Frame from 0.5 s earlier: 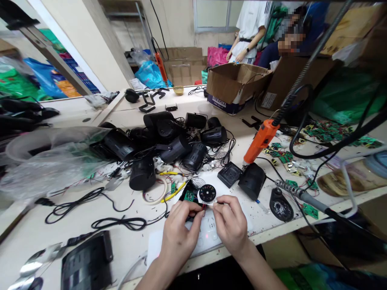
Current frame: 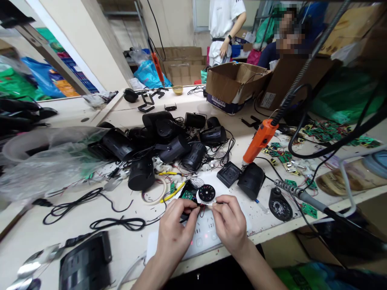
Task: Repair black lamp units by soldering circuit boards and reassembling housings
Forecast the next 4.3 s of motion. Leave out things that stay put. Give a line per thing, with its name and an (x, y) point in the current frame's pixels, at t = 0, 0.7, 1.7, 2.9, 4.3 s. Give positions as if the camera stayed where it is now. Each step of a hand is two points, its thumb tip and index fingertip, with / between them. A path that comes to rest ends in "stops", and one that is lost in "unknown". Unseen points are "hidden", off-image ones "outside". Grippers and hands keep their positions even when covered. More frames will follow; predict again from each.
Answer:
black lamp housing: (188, 198) (188, 197) (188, 198) (188, 193) (181, 191)
small green circuit board: (189, 196) (189, 196) (189, 196) hidden (208, 219)
round black LED disc: (206, 193) (206, 192) (207, 193) (219, 193) (219, 193)
left hand: (196, 207)/(196, 210) (201, 209)/(203, 210) (198, 213)/(200, 215) (184, 214)/(189, 213) (206, 225)/(209, 209)
right hand: (216, 206)/(212, 210) (215, 206)/(210, 210) (218, 205)/(213, 209) (197, 211)/(193, 213) (217, 219)/(211, 210)

